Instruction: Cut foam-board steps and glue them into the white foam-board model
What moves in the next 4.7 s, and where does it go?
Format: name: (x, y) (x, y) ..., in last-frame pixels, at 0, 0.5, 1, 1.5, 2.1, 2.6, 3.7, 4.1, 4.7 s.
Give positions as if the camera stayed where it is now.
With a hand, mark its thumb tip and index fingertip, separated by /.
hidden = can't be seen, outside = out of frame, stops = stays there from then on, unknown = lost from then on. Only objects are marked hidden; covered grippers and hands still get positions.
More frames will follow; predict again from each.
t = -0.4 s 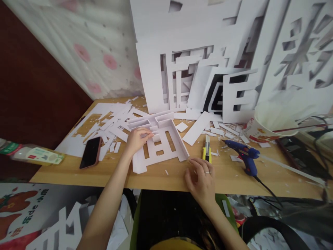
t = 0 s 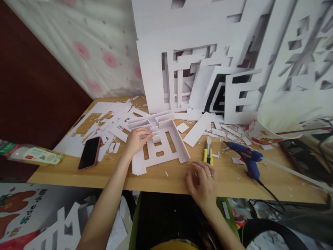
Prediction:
yellow utility knife: (209, 152) (209, 152) (209, 152) (209, 156) (221, 178) (264, 183) (256, 194) (263, 201) (259, 197)
long white foam-board strip: (199, 129) (199, 129) (199, 129) (199, 129) (202, 126) (214, 131) (195, 146) (213, 172) (203, 155)
left hand: (153, 134)/(152, 136) (153, 134)/(152, 137) (145, 128)/(145, 135) (200, 144)/(196, 137) (198, 141)/(194, 134) (192, 143)/(192, 147) (162, 158)/(169, 152) (181, 179)/(190, 175) (190, 160)/(190, 163)
right hand: (191, 171)/(190, 164) (191, 171)/(190, 165) (193, 173)/(191, 166) (213, 176)/(210, 163) (224, 192)/(224, 181) (259, 196)/(262, 192) (245, 199)/(251, 195) (244, 206)/(255, 203) (247, 198)/(249, 189)

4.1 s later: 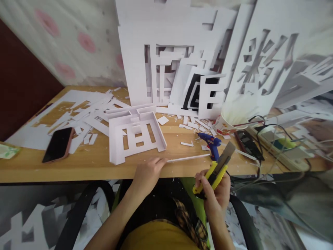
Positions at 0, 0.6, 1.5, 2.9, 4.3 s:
yellow utility knife: (215, 172) (215, 170) (205, 162) (191, 154) (154, 161)
long white foam-board strip: (186, 158) (179, 143) (182, 129) stops
small white foam-board square: (163, 120) (163, 120) (167, 112) (137, 129) (137, 132)
left hand: (158, 165)/(166, 161) (165, 146)/(166, 149) (164, 112)/(165, 110) (140, 130)/(142, 131) (136, 130)/(139, 133)
right hand: (203, 177)/(211, 174) (207, 172)/(209, 166) (196, 166)/(198, 159) (186, 161)/(188, 152) (154, 171)/(152, 151)

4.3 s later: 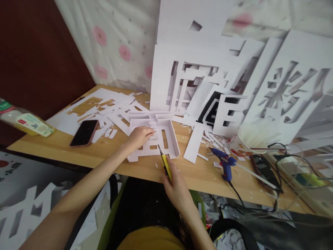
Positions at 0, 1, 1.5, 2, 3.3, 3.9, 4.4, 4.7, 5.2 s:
yellow utility knife: (166, 166) (163, 155) (162, 155) (171, 142) (196, 156) (196, 153) (245, 184) (250, 207) (202, 196)
small white foam-board square: (153, 135) (153, 134) hidden hidden (176, 164) (175, 165) (185, 167) stops
right hand: (165, 175)/(165, 156) (161, 162)/(162, 148) (161, 162)/(161, 148) (167, 151)/(169, 134) (183, 165)/(191, 158) (188, 163)/(197, 148) (254, 199)/(224, 169) (235, 188)/(230, 184) (187, 177)/(189, 175)

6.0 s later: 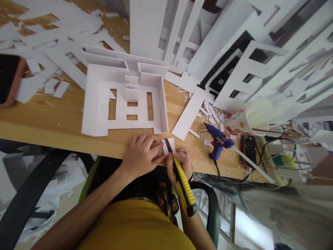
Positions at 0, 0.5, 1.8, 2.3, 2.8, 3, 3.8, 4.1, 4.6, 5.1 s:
yellow utility knife: (181, 179) (179, 181) (182, 192) (181, 195) (181, 196) (179, 196) (176, 202) (175, 207) (197, 162) (180, 134)
small white foam-board square: (169, 146) (168, 146) (168, 147) (168, 147) (168, 149) (169, 149) (169, 149) (169, 149) (168, 148) (158, 162)
left hand: (164, 153)/(162, 145) (162, 153)/(162, 146) (163, 153)/(161, 147) (163, 154)/(161, 148) (162, 147)/(168, 145) (166, 147)/(172, 147) (166, 146)/(171, 145) (166, 145)/(171, 144) (165, 156)/(163, 141) (152, 177)/(150, 153)
right hand: (170, 155)/(171, 156) (169, 157)/(168, 159) (172, 166)/(171, 173) (172, 170)/(171, 175) (171, 170)/(171, 173) (171, 170)/(170, 175) (169, 173)/(168, 178) (168, 178)/(168, 184) (190, 150)/(193, 141) (191, 133)/(183, 123)

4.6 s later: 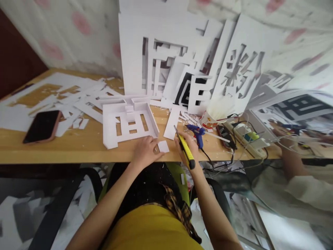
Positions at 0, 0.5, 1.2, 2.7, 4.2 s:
yellow utility knife: (185, 148) (169, 134) stops
small white foam-board square: (163, 147) (154, 139) (161, 141) (153, 153) (146, 148)
left hand: (163, 153)/(159, 142) (153, 147)/(149, 136) (160, 149)/(155, 135) (147, 135)/(144, 152) (139, 133)/(139, 156)
right hand: (177, 140)/(177, 134) (175, 131)/(169, 126) (164, 135)/(159, 149) (152, 146)/(155, 160) (147, 137)/(147, 155)

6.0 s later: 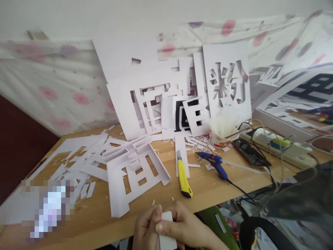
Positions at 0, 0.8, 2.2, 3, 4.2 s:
small white foam-board square: (167, 230) (206, 189) (176, 237) (134, 167) (133, 169)
right hand: (155, 232)/(163, 239) (201, 177)/(202, 196) (179, 245)/outside (177, 200)/(175, 198) (208, 166)/(214, 166)

